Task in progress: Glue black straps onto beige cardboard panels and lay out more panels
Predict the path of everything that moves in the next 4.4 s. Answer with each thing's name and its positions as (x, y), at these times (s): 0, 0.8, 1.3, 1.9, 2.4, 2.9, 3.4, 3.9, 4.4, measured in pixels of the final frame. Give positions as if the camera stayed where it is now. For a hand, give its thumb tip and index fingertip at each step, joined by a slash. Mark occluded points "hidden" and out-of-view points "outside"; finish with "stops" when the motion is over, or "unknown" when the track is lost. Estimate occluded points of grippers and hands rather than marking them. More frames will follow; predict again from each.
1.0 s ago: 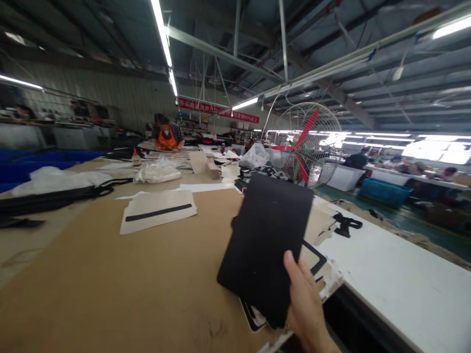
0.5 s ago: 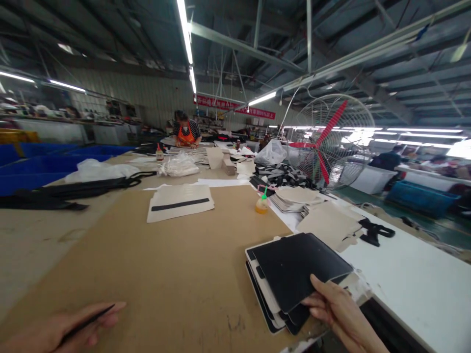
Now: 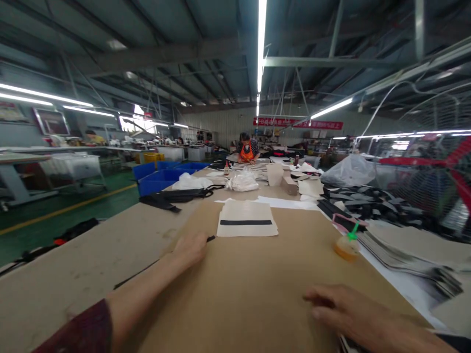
beige panel with black stripe: (247, 219) (239, 273) outside stops
black strap: hidden hidden hidden hidden hidden hidden outside outside (270, 340)
black strap: (162, 262) (121, 321) outside outside outside outside outside outside outside
left hand: (202, 243)/(206, 244) (183, 298)/(199, 289) outside/(166, 348) outside outside outside outside outside outside
right hand: (314, 309)/(307, 306) (275, 312)/(277, 301) outside (228, 328)/(236, 337) (244, 348)/(232, 304) (249, 340)/(239, 312) outside/(237, 338) outside (223, 313)/(226, 313)

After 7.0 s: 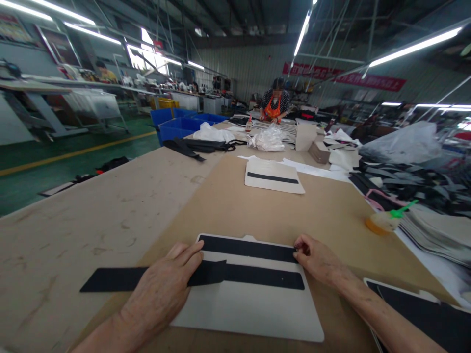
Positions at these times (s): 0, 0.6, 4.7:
black strap: (153, 277) (176, 257) hidden
left hand: (175, 279)/(204, 259) (214, 268)/(227, 246) (229, 272)/(231, 271)
right hand: (299, 254)/(298, 251) (285, 264)/(257, 248) unknown

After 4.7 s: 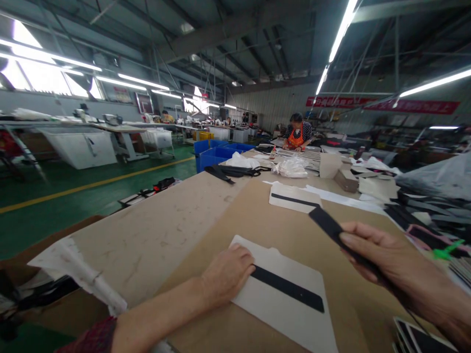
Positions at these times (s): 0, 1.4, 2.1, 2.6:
left hand: (256, 272)/(257, 274) (236, 256)/(239, 255) stops

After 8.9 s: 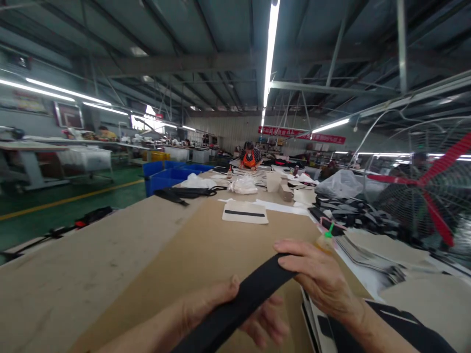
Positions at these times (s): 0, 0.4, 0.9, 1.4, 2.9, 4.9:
bundle of black straps: (239, 304) (244, 301) (248, 312) (240, 304) (203, 285) (208, 231)
left hand: (239, 274)/(274, 304) (253, 312)/(262, 318) (244, 303)/(267, 329) (248, 300)/(250, 305) (206, 236)/(208, 242) (223, 228)/(221, 231)
right hand: (293, 266)/(280, 262) (276, 262)/(267, 249) (258, 281)/(252, 289) (258, 278)/(243, 269) (254, 252)/(253, 249) (259, 233)/(261, 236)

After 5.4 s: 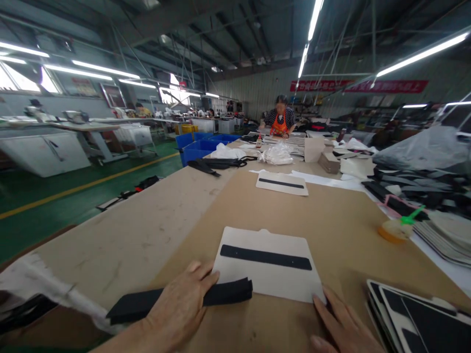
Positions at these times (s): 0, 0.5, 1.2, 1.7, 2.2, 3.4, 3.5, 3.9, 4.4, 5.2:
beige panel with black stripe: (266, 264) (280, 316) stops
bundle of black straps: (183, 298) (232, 326) (255, 322) (226, 292) (243, 311) (265, 315) (251, 315) (199, 314) (199, 286) (204, 285)
black strap: hidden hidden hidden hidden hidden hidden (276, 302) (368, 335) (301, 269) (263, 264)
left hand: (201, 301)/(223, 281) (257, 331)/outside (279, 319)/outside (192, 248)/(205, 261) (254, 291)/(256, 276) unknown
right hand: (315, 337)/(311, 302) (277, 352)/(271, 287) (275, 321)/(276, 277) (295, 341)/(282, 323) (327, 276)/(307, 273) (287, 300)/(281, 257) (281, 301)/(279, 272) (399, 246)/(381, 249) (260, 243)/(263, 253) (231, 251)/(229, 253)

